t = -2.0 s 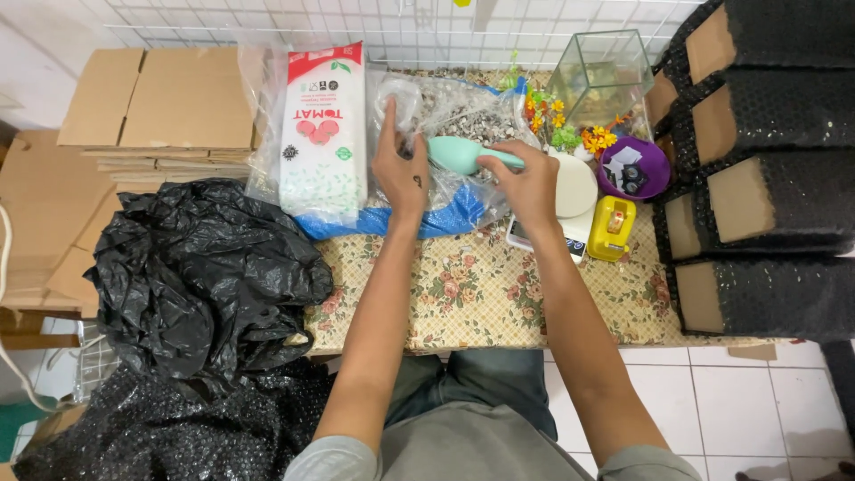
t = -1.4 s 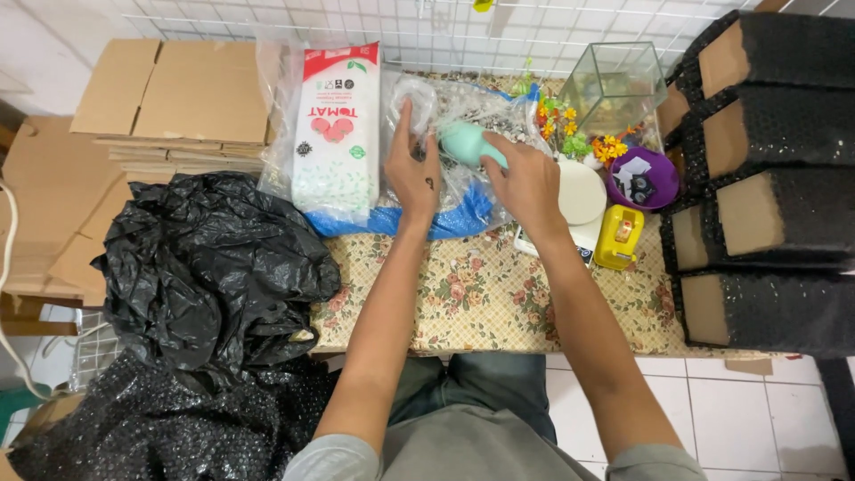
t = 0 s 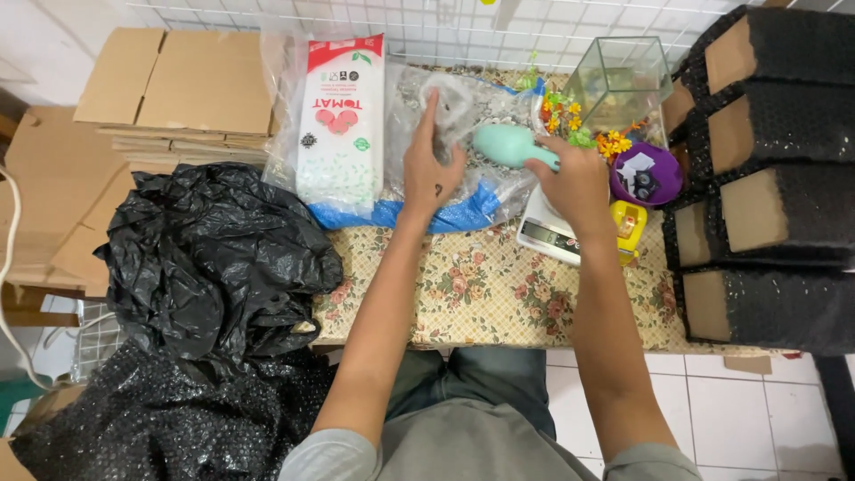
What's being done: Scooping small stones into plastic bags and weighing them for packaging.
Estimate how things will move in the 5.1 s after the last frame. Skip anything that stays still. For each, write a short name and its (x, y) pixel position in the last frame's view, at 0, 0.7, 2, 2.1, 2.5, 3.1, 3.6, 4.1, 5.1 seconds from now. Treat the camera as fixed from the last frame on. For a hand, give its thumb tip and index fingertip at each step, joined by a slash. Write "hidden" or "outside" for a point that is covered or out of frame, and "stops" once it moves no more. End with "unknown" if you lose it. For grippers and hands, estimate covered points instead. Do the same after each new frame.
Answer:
mint green plastic scoop: (512, 146) (539, 159) (563, 123) (548, 119) (523, 113) (504, 113) (550, 127) (529, 137) (549, 139)
small clear plastic bag: (448, 112) (451, 123) (461, 127) (462, 126) (458, 128) (458, 126) (458, 129) (462, 128) (470, 124)
left hand: (457, 146)/(436, 94) (462, 130)/(455, 118) (474, 143)/(462, 112) (475, 142)/(459, 107) (474, 141)/(453, 100) (474, 142)/(450, 94) (461, 145)/(461, 140) (484, 127)/(477, 123) (415, 90)/(387, 54)
right hand: (525, 162)/(535, 140) (545, 162)/(554, 161) (617, 124)/(618, 125) (607, 117)/(606, 120) (574, 105)/(576, 106) (529, 116)/(524, 116) (594, 125)/(601, 125) (568, 124)/(566, 128) (591, 127)/(593, 126)

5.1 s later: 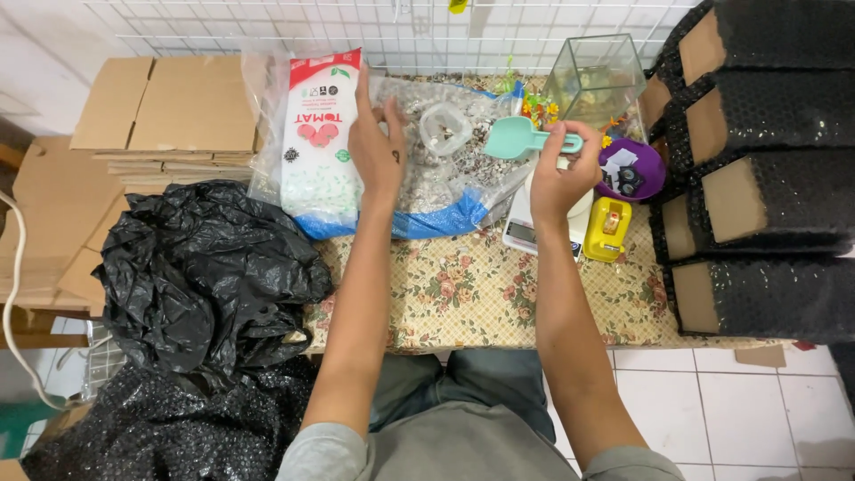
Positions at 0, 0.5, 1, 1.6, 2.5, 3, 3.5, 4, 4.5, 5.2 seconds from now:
mint green plastic scoop: (521, 139) (514, 139) (519, 135) (511, 119) (505, 121) (510, 142) (514, 143) (524, 135) (533, 110) (478, 107)
small clear plastic bag: (445, 130) (444, 130) (446, 131) (445, 128) (430, 129) (420, 127) (420, 132) (432, 132) (438, 133) (432, 129)
left hand: (389, 99)/(359, 67) (427, 156)/(417, 101) (445, 152)/(443, 106) (444, 154)/(440, 115) (429, 136)/(427, 130) (420, 133)/(415, 128) (424, 142)/(404, 119) (426, 160)/(433, 121) (430, 160)/(432, 109) (439, 145)/(432, 123)
right hand: (561, 125)/(562, 125) (540, 126)/(539, 131) (565, 131)/(568, 129) (571, 122)/(572, 119) (533, 133)/(535, 123) (545, 131)/(546, 128) (551, 133)/(550, 137) (575, 131)/(576, 132) (602, 105)/(603, 106) (494, 133)/(503, 121)

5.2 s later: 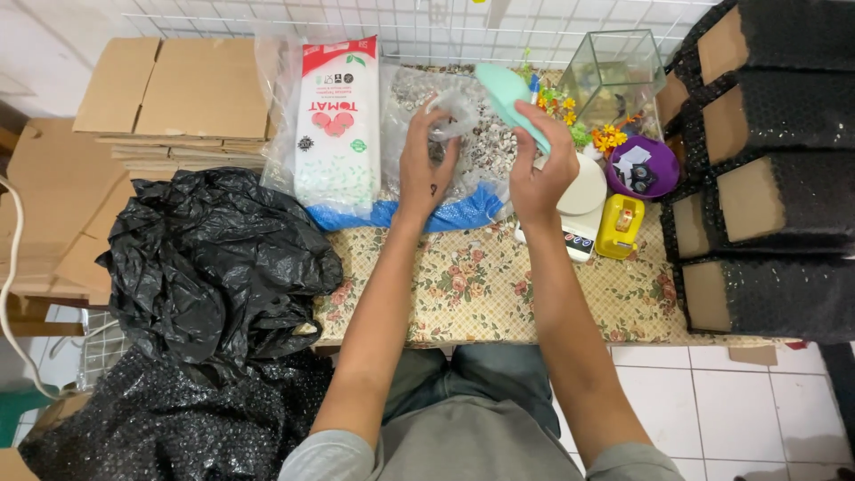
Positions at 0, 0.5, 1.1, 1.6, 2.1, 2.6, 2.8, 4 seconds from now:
mint green plastic scoop: (509, 98) (479, 114) (474, 122) (468, 129) stops
small clear plastic bag: (450, 120) (443, 125) (513, 151) (642, 152) (610, 147) (620, 146) (619, 145) (631, 145)
large blue-edged bag of stones: (468, 152) (468, 152) (468, 152) (460, 156) (445, 151) (449, 151) stops
left hand: (458, 136)/(451, 114) (436, 102)/(436, 97) (511, 134)/(520, 122) (531, 196)/(546, 189) (473, 183)/(485, 175) (504, 217)/(504, 202) (509, 211)/(514, 199) (530, 213)/(549, 208)
right hand: (520, 126)/(530, 114) (480, 160)/(472, 146) (523, 156)/(529, 131) (673, 154)/(672, 161) (633, 150)/(633, 152) (644, 147)/(644, 149) (647, 146)/(645, 147) (658, 145)/(656, 147)

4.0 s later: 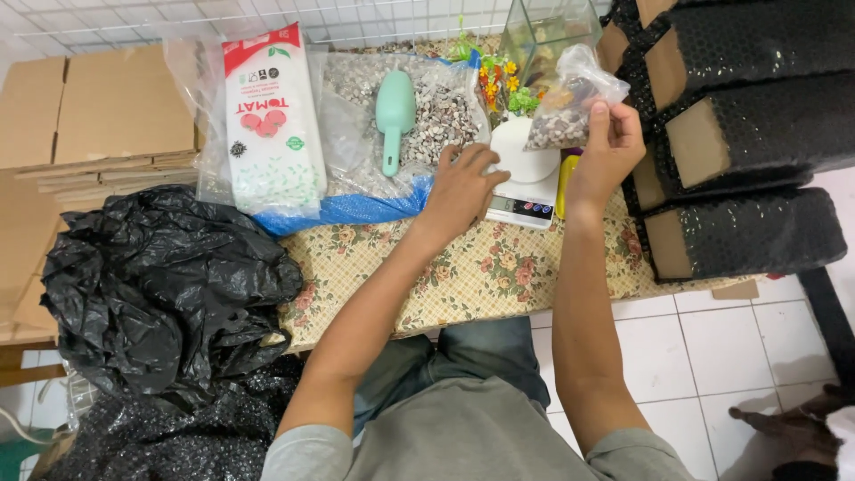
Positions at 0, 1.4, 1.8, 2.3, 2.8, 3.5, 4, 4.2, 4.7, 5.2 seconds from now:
small clear plastic bag: (572, 104) (574, 99) (601, 102) (603, 101) (585, 100) (586, 103) (580, 108) (582, 101) (568, 108) (539, 117)
left hand: (486, 188)/(504, 180) (528, 189)/(523, 136) (535, 187)/(528, 121) (532, 189)/(530, 115) (478, 170)/(484, 163) (523, 219)/(532, 215) (525, 248)/(543, 214) (540, 238)/(544, 227) (413, 116)/(430, 110) (410, 117)/(427, 111)
right hand: (599, 101)/(597, 103) (603, 101)/(599, 102) (632, 100)/(627, 103) (633, 102)/(626, 104) (615, 100)/(611, 102) (615, 103)/(612, 106) (607, 106)/(604, 109) (609, 100)/(606, 103) (596, 112)/(594, 113) (568, 116)/(567, 117)

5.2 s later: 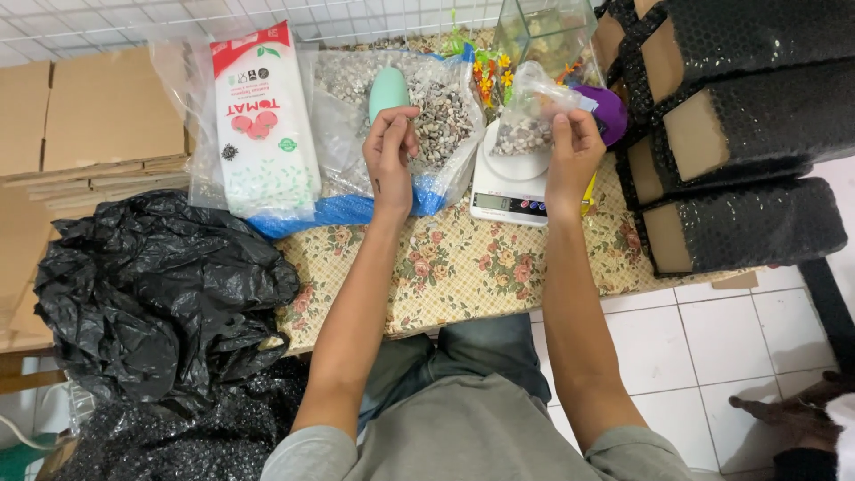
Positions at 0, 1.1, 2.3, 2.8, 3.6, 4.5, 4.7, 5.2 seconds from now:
small clear plastic bag: (532, 115) (526, 113) (488, 102) (481, 108) (458, 110) (454, 113) stops
left hand: (401, 119)/(418, 112) (393, 116)/(409, 107) (487, 126)/(479, 100) (493, 134)/(475, 119) (460, 135)/(453, 126) (466, 140)/(448, 120) (468, 142)/(451, 123) (467, 143)/(455, 128)
right hand: (561, 113)/(560, 114) (590, 115)/(602, 96) (512, 78)/(508, 55) (500, 99)/(496, 83) (472, 115)/(456, 80) (462, 113)/(453, 82) stops

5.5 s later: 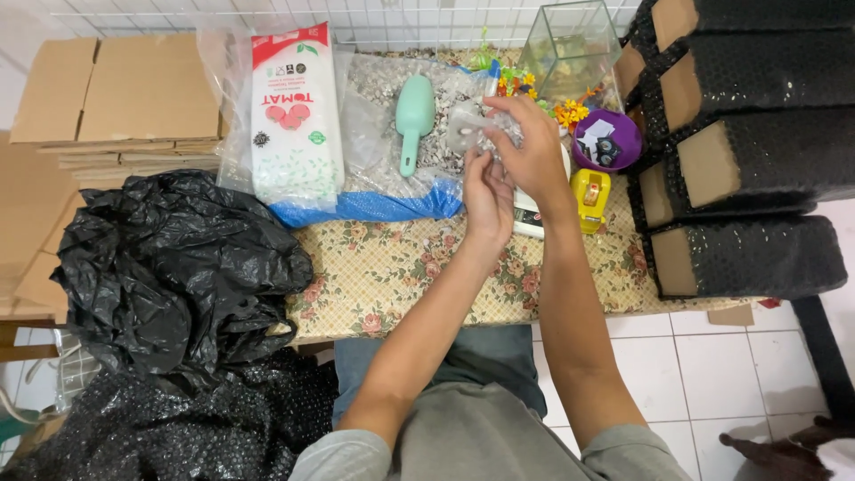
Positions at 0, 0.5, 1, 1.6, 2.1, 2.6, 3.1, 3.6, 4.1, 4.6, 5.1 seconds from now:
mint green plastic scoop: (414, 115) (414, 115) (414, 115) (414, 115) (414, 115) (412, 110) (466, 99) (648, 154) (607, 169) (613, 166) (604, 154)
small clear plastic bag: (482, 130) (503, 129) (559, 136) (552, 142) (552, 142) (552, 142) (552, 142) (552, 142) (537, 155) stops
left hand: (488, 148)/(479, 133) (502, 132)/(481, 111) (531, 146)/(526, 97) (493, 124)/(502, 101) (437, 104)/(449, 85) (361, 116)/(370, 103) (373, 127)/(385, 115) (522, 108)/(530, 103) (559, 117)/(555, 126) (567, 113)/(568, 125) (577, 120)/(579, 115)
right hand: (485, 129)/(481, 105) (515, 124)/(516, 112) (570, 153)/(595, 103) (612, 162)/(620, 115) (559, 142)/(549, 127) (417, 152)/(397, 149) (486, 111)/(480, 99) (725, 142)/(712, 137) (652, 143)/(647, 153) (645, 147)/(647, 154) (658, 143)/(614, 113)

